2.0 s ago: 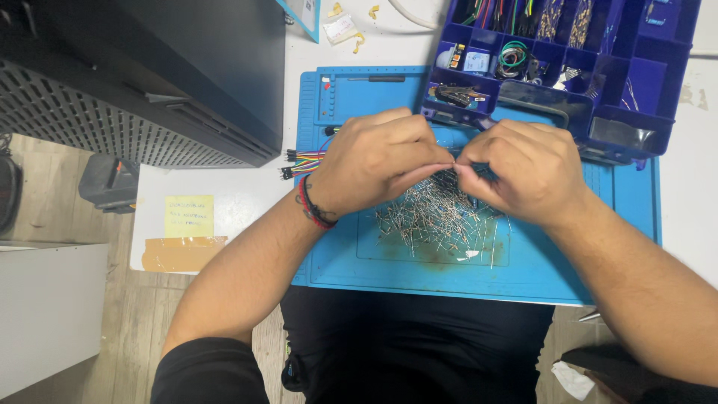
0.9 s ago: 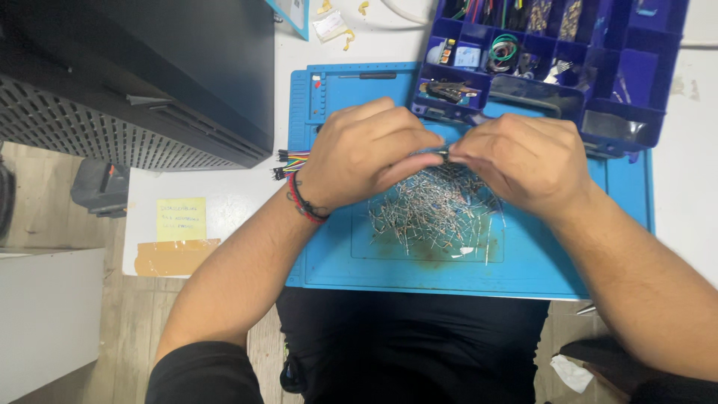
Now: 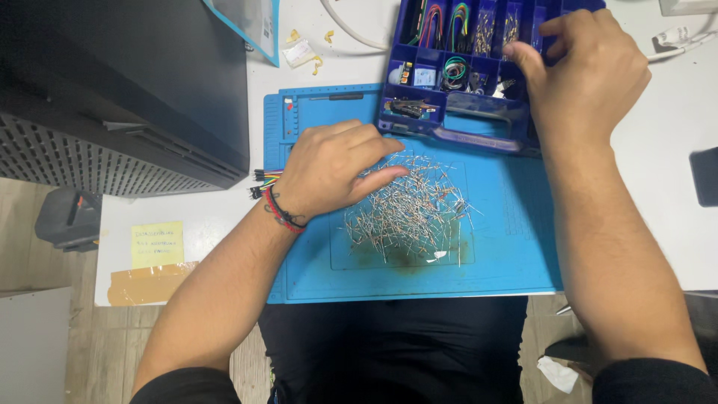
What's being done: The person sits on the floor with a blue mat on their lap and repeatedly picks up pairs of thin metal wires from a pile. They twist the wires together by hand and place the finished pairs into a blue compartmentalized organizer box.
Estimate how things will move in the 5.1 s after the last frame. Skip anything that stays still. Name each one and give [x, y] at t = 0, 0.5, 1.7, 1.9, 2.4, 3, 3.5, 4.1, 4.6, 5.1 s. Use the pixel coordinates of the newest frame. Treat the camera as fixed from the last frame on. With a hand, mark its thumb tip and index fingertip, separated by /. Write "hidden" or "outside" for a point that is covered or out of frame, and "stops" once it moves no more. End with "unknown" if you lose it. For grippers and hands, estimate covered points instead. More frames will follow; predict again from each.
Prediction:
small resistor with thin wire leads: hidden hidden hidden hidden [408, 172] [417, 169] [417, 167] [409, 156] [411, 159] [413, 163]
left hand: [405, 171]/[398, 148] [391, 173]/[388, 166] [388, 186]/[380, 182] [383, 189]/[382, 181] [402, 175]/[393, 170] [410, 171]/[413, 171] [411, 169]/[415, 165] [402, 157]/[405, 155] [407, 160]/[410, 159] [408, 165]/[416, 158]
right hand: [503, 43]/[549, 37] [550, 46]/[546, 30] [415, 188]/[415, 171] [420, 184]/[427, 182] [412, 172]/[421, 172] [421, 164]/[425, 165] [419, 162]/[426, 165] [410, 169]/[422, 158] [414, 167]/[420, 156] [417, 160]/[420, 161]

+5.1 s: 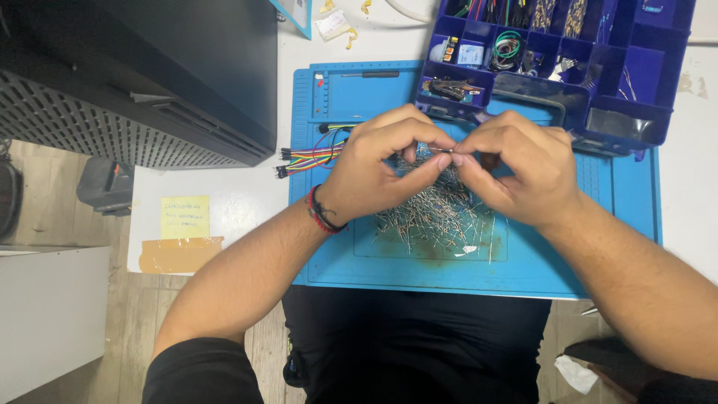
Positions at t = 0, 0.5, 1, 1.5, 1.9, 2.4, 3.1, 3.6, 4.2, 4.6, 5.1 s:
small resistor with thin wire leads: [451, 151] [452, 152] [453, 156] [454, 161] [453, 163] [453, 162] [444, 141] [454, 154] [609, 46] hidden hidden
left hand: [445, 154]/[455, 147] [445, 154]/[450, 153] [445, 148]/[453, 147] [448, 159]/[452, 155] [448, 159]/[450, 154] [447, 159]/[451, 154] [434, 143]/[437, 140] [446, 154]/[444, 151] [448, 150]/[448, 121] [441, 141]/[440, 119] [410, 177]/[422, 158]
right hand: [454, 149]/[458, 150] [458, 145]/[457, 151] [448, 152]/[453, 151] [445, 160]/[454, 161] [441, 165]/[454, 160] [450, 160]/[454, 165] [507, 155]/[516, 148] [462, 152]/[464, 150] [622, 35]/[670, 29] outside/[581, 2] [477, 119]/[492, 125]

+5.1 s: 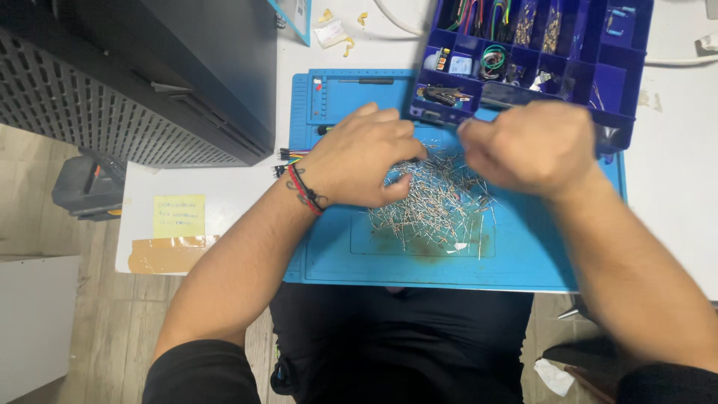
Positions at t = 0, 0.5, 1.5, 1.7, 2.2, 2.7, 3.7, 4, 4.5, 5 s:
small resistor with thin wire leads: hidden hidden hidden [426, 160] [443, 158] [447, 154] [452, 151] [453, 152] [455, 161] [455, 154]
left hand: [407, 176]/[418, 159] [409, 172]/[405, 167] [407, 166]/[402, 165] [420, 160]/[410, 158] [439, 151]/[440, 156] [447, 156]/[448, 161] [447, 154]/[450, 155] [442, 153]/[446, 153] [444, 155]/[449, 154] [446, 151]/[451, 150]
right hand: [470, 123]/[483, 130] [452, 147]/[451, 145] [431, 169]/[430, 164] [438, 170]/[434, 160] [443, 158]/[447, 155] [447, 155]/[453, 149] [452, 148]/[458, 148] [452, 150]/[462, 146] [446, 154]/[459, 158] [453, 152]/[463, 156]

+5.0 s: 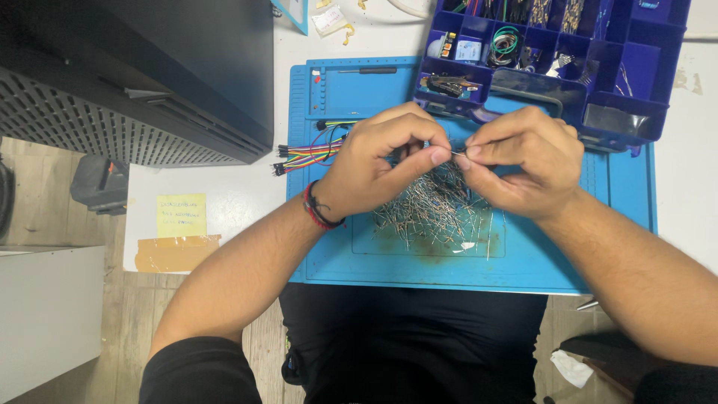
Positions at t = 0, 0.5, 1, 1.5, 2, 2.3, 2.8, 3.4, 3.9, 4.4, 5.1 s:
small resistor with thin wire leads: [457, 153] [460, 148] [460, 153] [458, 150] [450, 159] [451, 152] [454, 150] [454, 152] [441, 132] [455, 141] [450, 141]
left hand: [445, 150]/[452, 149] [444, 149]/[450, 146] [446, 155]/[451, 150] [446, 154]/[448, 146] [451, 162]/[445, 159] [450, 153]/[441, 152] [446, 149]/[444, 148] [443, 144]/[441, 148] [434, 125]/[433, 128] [447, 145]/[446, 137] [447, 148]/[444, 142]
right hand: [456, 149]/[467, 154] [461, 143]/[476, 148] [467, 145]/[481, 152] [464, 149]/[479, 147] [448, 154]/[459, 154] [447, 166]/[467, 145] [446, 153]/[463, 146] [454, 150]/[463, 152] [490, 136]/[495, 141] [463, 135]/[467, 133] [458, 133]/[466, 131]

